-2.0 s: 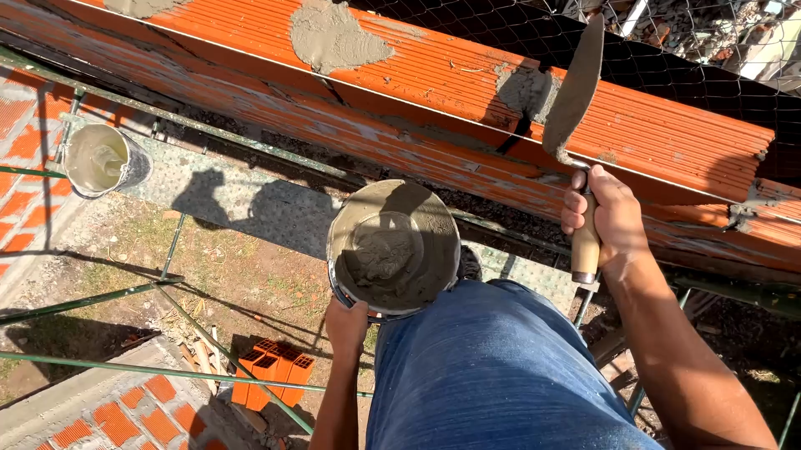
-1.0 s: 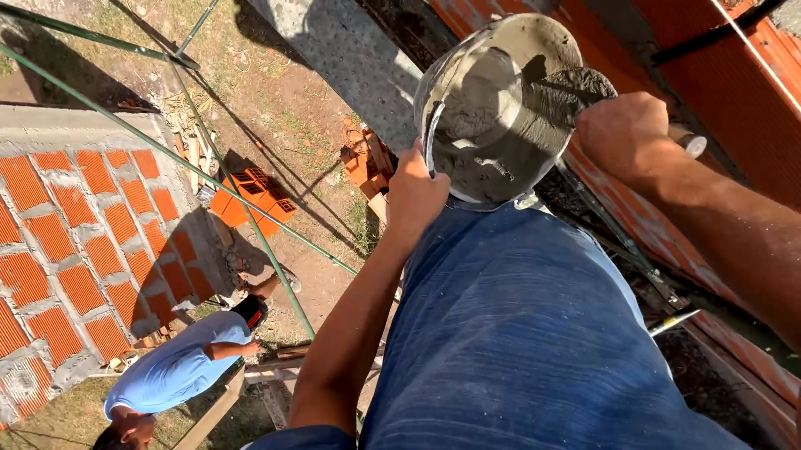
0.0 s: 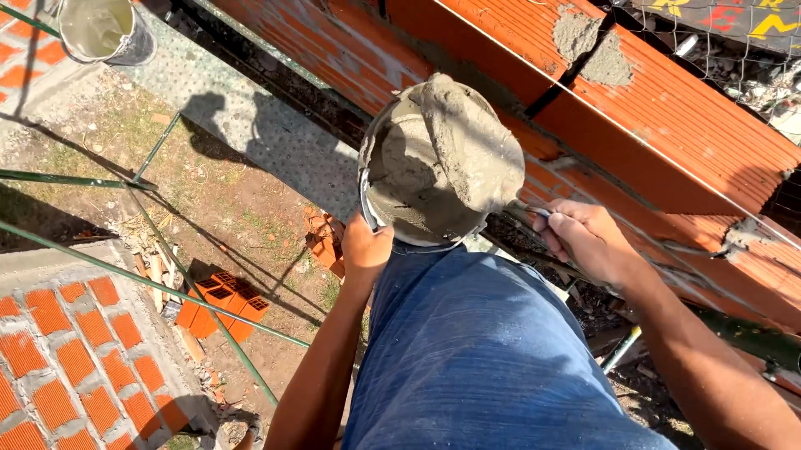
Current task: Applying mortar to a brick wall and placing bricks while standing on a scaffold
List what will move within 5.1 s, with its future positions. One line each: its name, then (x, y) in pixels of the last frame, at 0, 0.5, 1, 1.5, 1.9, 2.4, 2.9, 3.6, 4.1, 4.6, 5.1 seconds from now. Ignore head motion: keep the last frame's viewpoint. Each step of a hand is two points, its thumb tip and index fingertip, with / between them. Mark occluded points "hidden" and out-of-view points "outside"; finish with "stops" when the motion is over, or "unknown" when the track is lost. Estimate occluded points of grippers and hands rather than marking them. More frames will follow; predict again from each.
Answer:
mortar bucket with metal handle: (423, 169) (429, 168) (410, 185) (357, 159) (353, 153) (370, 165) (377, 171) (384, 165) (392, 158) (403, 152) (419, 149)
wooden-handled trowel: (486, 162) (687, 79) (687, 102) (558, 54) (653, 102) (619, 72) (594, 68) (614, 67) (510, 115) (452, 154) (428, 185)
left hand: (378, 233)/(371, 221) (380, 233)/(369, 229) (361, 238)/(353, 238) (297, 205)/(298, 202) (298, 193)/(286, 201) (315, 207)/(310, 210) (323, 220)/(322, 216) (334, 217)/(322, 225) (346, 214)/(326, 204) (361, 220)/(342, 190) (368, 213)/(353, 183)
right hand: (552, 219)/(541, 234) (652, 167)/(670, 168) (697, 159)/(672, 169) (568, 98)/(552, 104) (650, 153)/(628, 163) (628, 116)/(607, 127) (605, 110)/(589, 116) (620, 113)/(604, 122) (566, 158)/(559, 178) (479, 170)/(486, 180) (458, 190)/(480, 197)

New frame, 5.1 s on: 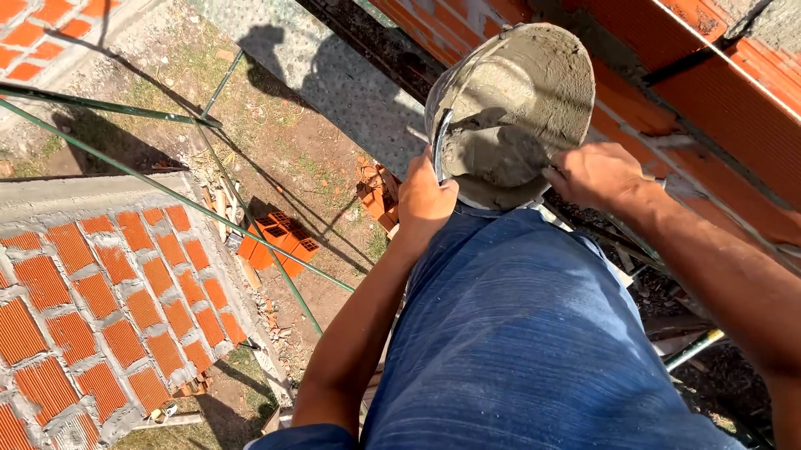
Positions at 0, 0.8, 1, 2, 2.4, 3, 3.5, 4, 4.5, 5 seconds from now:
mortar bucket with metal handle: (509, 116) (491, 112) (490, 112) (454, 112) (455, 113) (459, 116) (465, 120) stops
wooden-handled trowel: (513, 157) outside outside outside outside (785, 32) outside (797, 41) (783, 37) (800, 34)
left hand: (444, 183)/(430, 148) (425, 177)/(414, 167) (424, 176)/(418, 169) (393, 159)/(390, 163) (393, 160)/(381, 159) (394, 161)/(388, 168) (401, 167)/(391, 172) (404, 164)/(395, 161) (403, 168)/(398, 161) (400, 172)/(396, 165)
right hand: (548, 168)/(572, 177) outside outside (794, 121)/(760, 129) (786, 94)/(750, 104) (786, 99)/(755, 107) outside (793, 108)/(764, 118) (783, 101)/(751, 107) (786, 110)/(754, 112)

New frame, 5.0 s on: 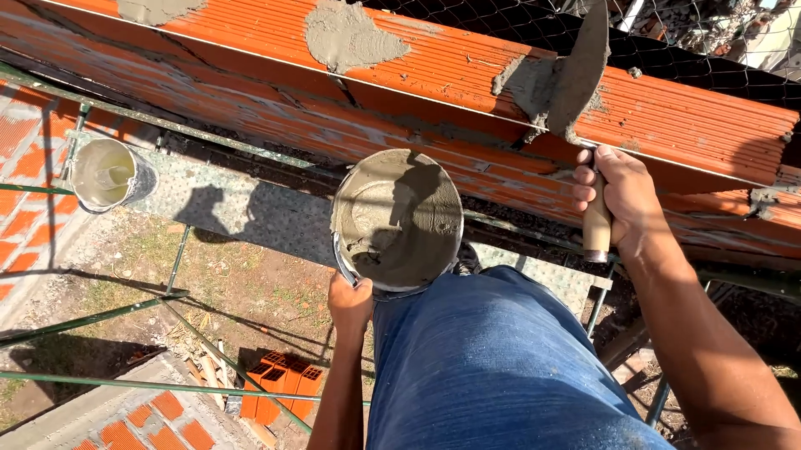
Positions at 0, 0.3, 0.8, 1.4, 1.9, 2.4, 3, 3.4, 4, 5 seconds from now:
mortar bucket with metal handle: (397, 221) (396, 221) (394, 221) (398, 223) (400, 222) (406, 224) (383, 237) (416, 264) (444, 294) (440, 299)
wooden-handled trowel: (576, 103) (575, 104) (586, 116) (540, 96) (569, 99) (590, 99) (608, 113) (612, 110) (599, 101) (712, 70)
left hand: (360, 289)/(355, 284) (358, 289)/(354, 284) (358, 285)/(352, 288) (360, 290)/(356, 284) (363, 289)/(359, 283) (375, 284)/(345, 280) (359, 298)/(359, 297) (408, 333)/(404, 339) (444, 363)/(445, 370) (441, 372)/(439, 368)
right hand: (599, 148)/(582, 156) (597, 148)/(582, 156) (610, 158)/(596, 173) (567, 142)/(551, 151) (595, 141)/(580, 152) (624, 141)/(611, 159) (678, 133)/(704, 146) (694, 116)/(721, 123) (675, 104)/(717, 105) (780, 160)/(769, 171)

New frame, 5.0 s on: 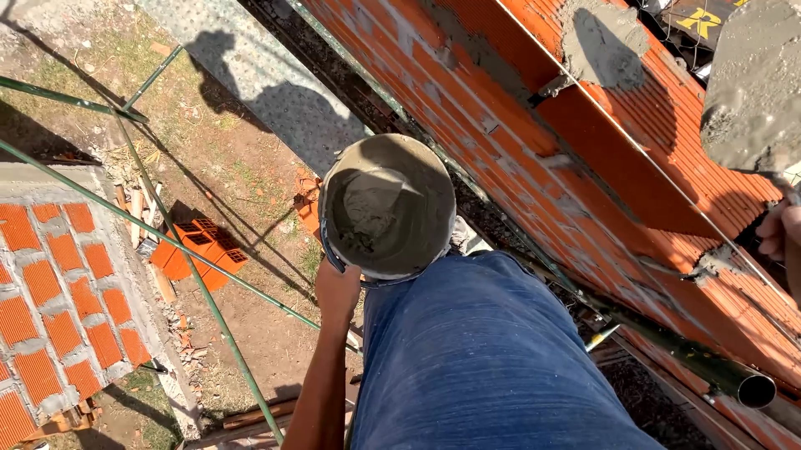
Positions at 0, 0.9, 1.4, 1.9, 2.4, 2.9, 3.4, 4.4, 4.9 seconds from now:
mortar bucket with metal handle: (387, 207) (381, 206) (388, 202) (394, 194) (404, 186) (417, 178) (421, 175) (432, 178) (428, 178)
wooden-handled trowel: (755, 110) (582, 142) (574, 157) (550, 168) (442, 204) (419, 205) (476, 196) (573, 166) (581, 156)
left hand: (352, 271)/(352, 267) (344, 276)/(342, 276) (352, 269)/(343, 274) (358, 258)/(356, 258) (362, 255)/(360, 234) (373, 242)/(352, 211) (371, 236)/(353, 200) (378, 237)/(378, 229) (372, 241)/(370, 236)
right hand: (754, 224)/(737, 232) (570, 201)/(579, 198) (570, 211)/(575, 215) (558, 227)/(575, 237) (500, 202)/(486, 196) (465, 208)/(460, 203) (504, 230)/(518, 225) (561, 199)/(559, 215) (577, 196)/(571, 209)

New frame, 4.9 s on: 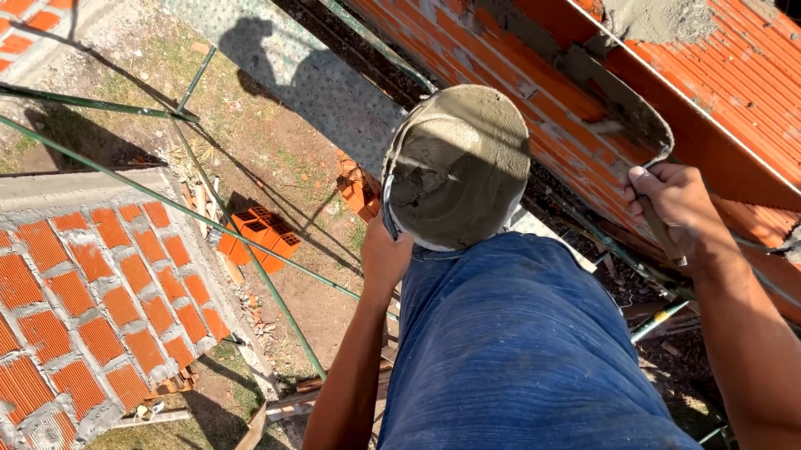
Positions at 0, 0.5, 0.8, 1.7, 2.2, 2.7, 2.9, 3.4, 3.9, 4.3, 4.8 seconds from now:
mortar bucket with metal handle: (456, 167) (452, 170) (447, 169) (438, 203) (442, 208) (440, 211) (431, 195) (413, 188) (446, 202) (470, 200) (486, 198)
wooden-handled trowel: (636, 122) (649, 146) (589, 131) (578, 114) (620, 158) (475, 202) (492, 195) (459, 212) (456, 235) (506, 222) (604, 164)
left hand: (402, 238)/(400, 233) (401, 237)/(399, 228) (400, 241)/(396, 241) (399, 272)/(394, 273) (404, 272)/(395, 278) (400, 276)/(396, 262) (388, 255)/(388, 246) (375, 252)/(375, 246) (410, 273)/(398, 250) (429, 268)/(421, 253) (436, 258)/(427, 236)
right hand: (631, 169)/(624, 184) (648, 196)/(641, 225) (618, 183)/(629, 205) (620, 147)/(617, 172) (616, 205)/(620, 240) (517, 225)/(517, 246) (520, 231)/(514, 242) (525, 211)/(519, 207) (511, 237)/(506, 229) (556, 248)/(557, 235) (606, 217)/(613, 208)

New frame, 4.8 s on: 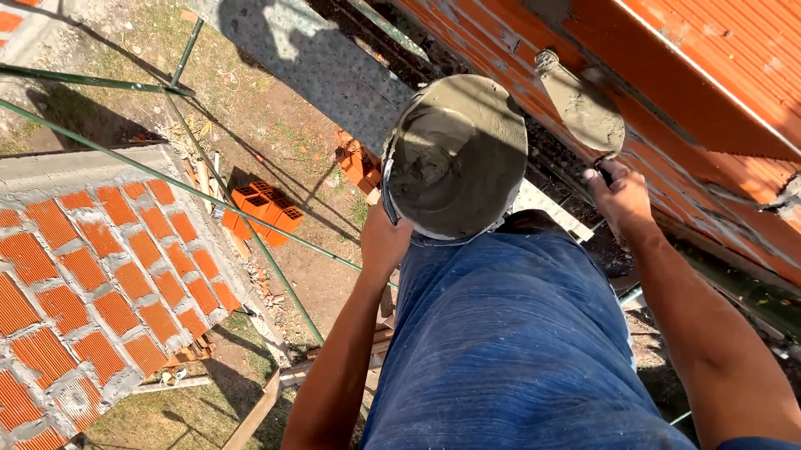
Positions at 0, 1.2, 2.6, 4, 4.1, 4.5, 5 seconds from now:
mortar bucket with metal handle: (454, 159) (455, 157) (466, 154) (497, 178) (494, 176) (493, 188) (485, 165)
wooden-handled trowel: (588, 119) (628, 119) (536, 159) (703, 196) (715, 213) (544, 201) (774, 240)
left hand: (402, 224)/(395, 202) (402, 223)/(401, 222) (404, 223)/(398, 198) (431, 229)/(401, 198) (430, 226)/(399, 197) (428, 232)/(428, 230) (415, 191)/(416, 186)
right hand: (589, 177)/(598, 168) (614, 171)/(618, 191) (547, 199)/(565, 219) (694, 239)/(692, 271) (695, 259)/(697, 290) (574, 255)/(582, 288) (736, 265)/(702, 277)

